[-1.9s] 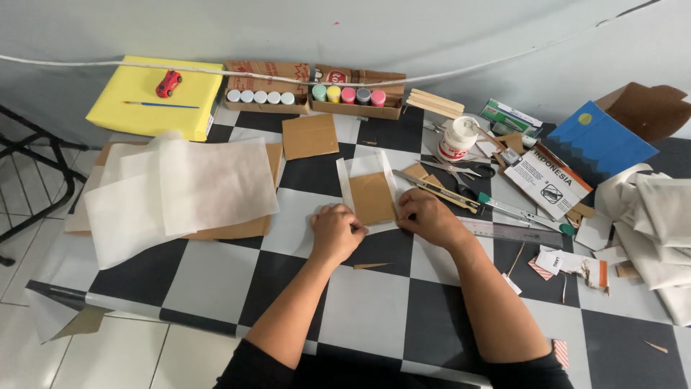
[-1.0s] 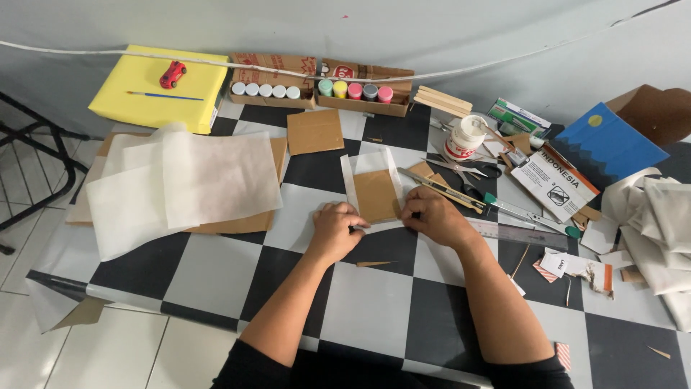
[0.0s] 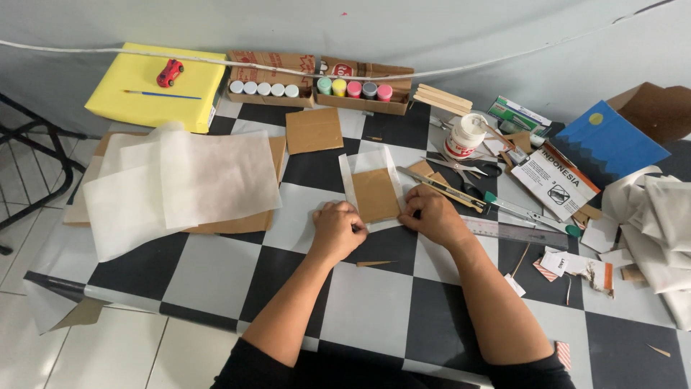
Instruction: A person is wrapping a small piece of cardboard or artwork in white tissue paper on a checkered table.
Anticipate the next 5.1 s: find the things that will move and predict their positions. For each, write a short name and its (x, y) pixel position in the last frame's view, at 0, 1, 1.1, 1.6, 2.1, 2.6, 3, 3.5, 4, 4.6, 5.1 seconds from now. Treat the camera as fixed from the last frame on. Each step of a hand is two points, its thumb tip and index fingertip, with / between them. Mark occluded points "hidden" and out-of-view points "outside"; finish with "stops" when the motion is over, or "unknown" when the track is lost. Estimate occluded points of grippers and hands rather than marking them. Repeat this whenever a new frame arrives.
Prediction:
cardboard square with white tissue wrapping: (375, 193) (372, 190) (373, 189) (373, 188) (374, 187) (388, 178) (386, 179) (366, 194) (371, 198) stops
left hand: (362, 232)/(362, 230) (359, 220)/(357, 224) (359, 218)/(356, 225) (357, 214)/(354, 221) (356, 206)/(358, 207) (386, 227)/(374, 207) (385, 211)/(372, 204) (346, 216)/(338, 190) (347, 222)/(346, 184) (350, 223)/(347, 180) (345, 221)/(342, 163)
right hand: (401, 221)/(406, 217) (398, 208)/(400, 209) (398, 206)/(401, 208) (397, 208)/(400, 208) (396, 210)/(403, 205) (392, 205)/(396, 206) (406, 186)/(396, 180) (375, 211)/(375, 210) (375, 221)/(378, 218) (380, 214)/(381, 213) (360, 199)/(349, 187)

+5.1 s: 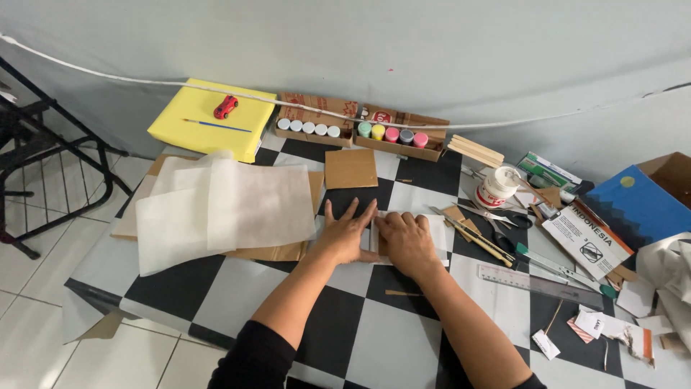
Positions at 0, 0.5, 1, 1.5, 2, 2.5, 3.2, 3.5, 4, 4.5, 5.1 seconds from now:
left hand: (376, 257)/(376, 201) (377, 243)/(373, 219) (375, 249)/(372, 220) (381, 256)/(377, 220) (382, 261)/(374, 220) (367, 242)/(373, 233) (366, 246)/(372, 237) stops
right hand: (389, 237)/(379, 225) (390, 234)/(379, 224) (389, 235)/(378, 220) (385, 242)/(378, 219) (379, 249)/(377, 219) (378, 250)/(374, 216) (494, 214)/(491, 200) (483, 225)/(482, 217) (516, 230)/(512, 222) (479, 234)/(485, 224) (526, 263)/(529, 252)

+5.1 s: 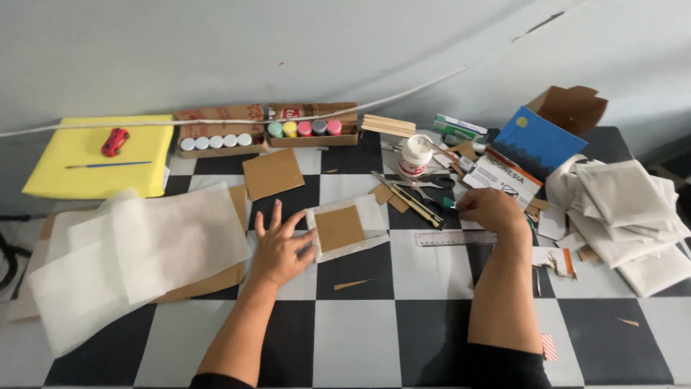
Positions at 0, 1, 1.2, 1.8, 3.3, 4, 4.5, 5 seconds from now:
cardboard square with white tissue wrapping: (342, 228) (344, 228) (344, 230) (344, 230) (344, 229) (346, 227) (348, 234) (343, 242)
green and white utility knife: (486, 211) (356, 216) (353, 221) (353, 222) (355, 220) (408, 194) (414, 208) (414, 208)
left hand: (315, 248)/(315, 236) (321, 251)/(315, 223) (319, 254)/(318, 223) (320, 253)/(319, 222) (319, 247)/(310, 207) (303, 224)/(295, 201) (361, 261)/(359, 238) (301, 232)/(295, 219)
right hand: (460, 218)/(460, 206) (335, 228)/(330, 218) (333, 233)/(324, 221) (330, 232)/(321, 223) (330, 229)/(322, 221) (391, 191)/(395, 181) (361, 211)/(356, 202) (366, 219)/(361, 208)

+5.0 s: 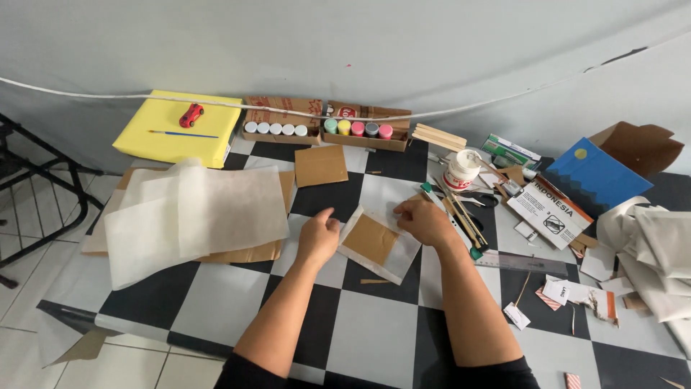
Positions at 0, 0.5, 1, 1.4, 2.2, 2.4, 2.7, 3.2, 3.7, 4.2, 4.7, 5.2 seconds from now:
cardboard square with white tissue wrapping: (374, 241) (379, 235) (377, 237) (369, 227) (374, 220) (374, 219) (375, 220) stops
left hand: (335, 224)/(331, 212) (354, 218)/(346, 213) (359, 225)/(357, 206) (353, 203)/(343, 173) (362, 244)/(356, 225) (362, 252)/(354, 224) (366, 260)/(356, 225) (373, 257)/(362, 227) (389, 237)/(397, 226) (394, 241)/(402, 234) (388, 218)/(397, 204) (385, 232)/(392, 217)
right hand: (399, 224)/(396, 213) (388, 237)/(388, 212) (385, 220)/(384, 218) (389, 220)/(390, 217) (386, 228)/(383, 216) (392, 219)/(384, 213) (408, 221)/(406, 214) (399, 228)/(400, 224) (403, 238)/(402, 223) (408, 252)/(411, 218) (406, 256)/(411, 234) (357, 299)/(360, 262)

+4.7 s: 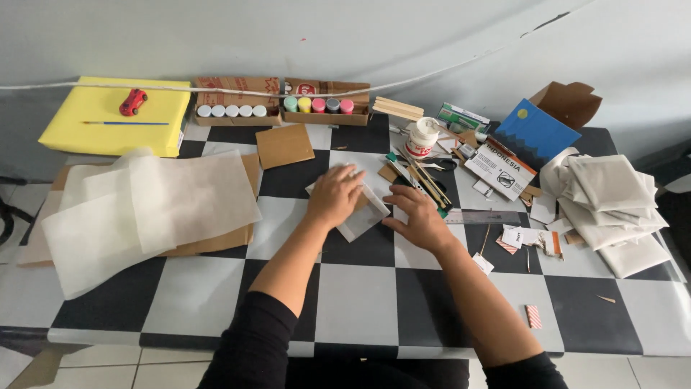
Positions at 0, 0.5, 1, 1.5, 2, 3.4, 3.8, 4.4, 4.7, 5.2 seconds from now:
cardboard square with white tissue wrapping: (347, 201) (347, 197) (347, 197) (347, 197) (330, 195) stops
clear plastic ruler: (469, 216) (469, 216) (469, 216) (469, 216) (471, 216) (409, 209) (416, 212) (417, 210) (418, 211) (410, 208)
left hand: (359, 188)/(366, 174) (357, 203)/(362, 189) (355, 204)/(360, 181) (357, 195)/(355, 185) (363, 196)/(366, 185) (352, 196)/(359, 186) stops
right hand: (381, 221)/(383, 199) (338, 268)/(337, 233) (343, 266)/(339, 242) (418, 196)/(421, 188) (432, 223)/(434, 210) (372, 206)/(380, 186) (393, 206)/(395, 199) (398, 215)/(392, 196) (392, 217)/(385, 193) (387, 218)/(380, 198)

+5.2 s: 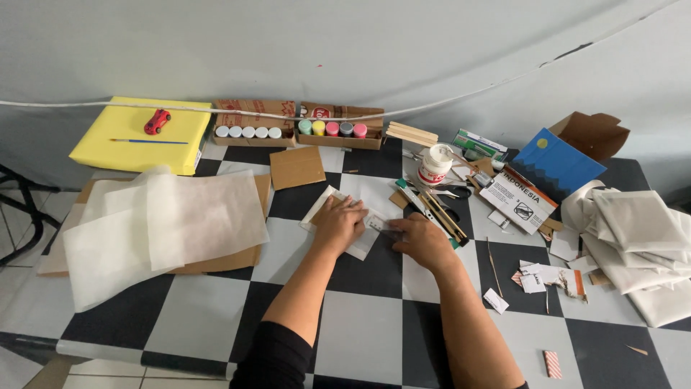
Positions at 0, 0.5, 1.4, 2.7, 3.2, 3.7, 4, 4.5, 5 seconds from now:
clear plastic ruler: (421, 238) (427, 238) (427, 238) (419, 234) (413, 236) (436, 245) (423, 243) (404, 256) (438, 241)
right hand: (397, 247)/(390, 226) (408, 225)/(397, 210) (398, 232)/(401, 210) (396, 235)/(386, 228) (386, 232)/(377, 227) (408, 241)/(395, 232) (395, 238)/(385, 231) (378, 241)/(368, 229) (407, 240)/(396, 234)

